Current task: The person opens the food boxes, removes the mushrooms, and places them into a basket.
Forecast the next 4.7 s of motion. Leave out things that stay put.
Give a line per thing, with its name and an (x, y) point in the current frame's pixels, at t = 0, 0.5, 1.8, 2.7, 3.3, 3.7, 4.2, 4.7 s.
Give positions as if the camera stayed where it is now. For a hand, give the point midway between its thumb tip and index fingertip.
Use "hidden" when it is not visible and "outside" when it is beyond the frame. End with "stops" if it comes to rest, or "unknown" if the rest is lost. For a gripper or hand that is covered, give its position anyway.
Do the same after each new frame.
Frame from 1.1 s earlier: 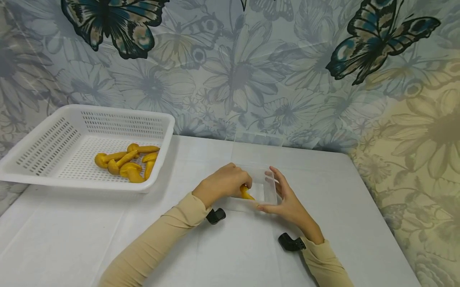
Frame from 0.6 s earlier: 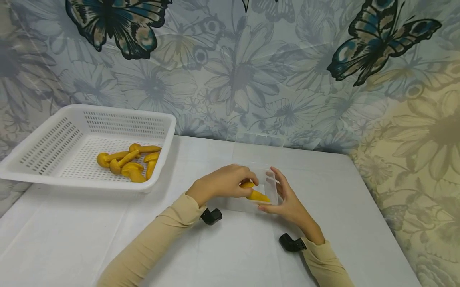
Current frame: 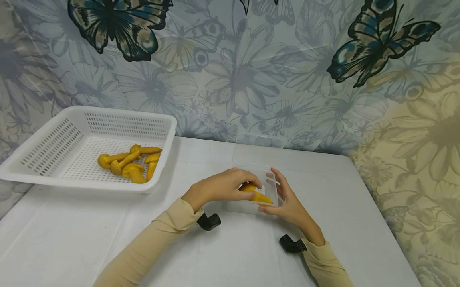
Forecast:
yellow mushroom: (256, 195) (253, 187) (189, 162) (153, 153) (145, 159) (145, 162) (146, 169) (149, 169)
left hand: (263, 193) (259, 188) (193, 164) (159, 155) (151, 160) (150, 164) (155, 168) (157, 165)

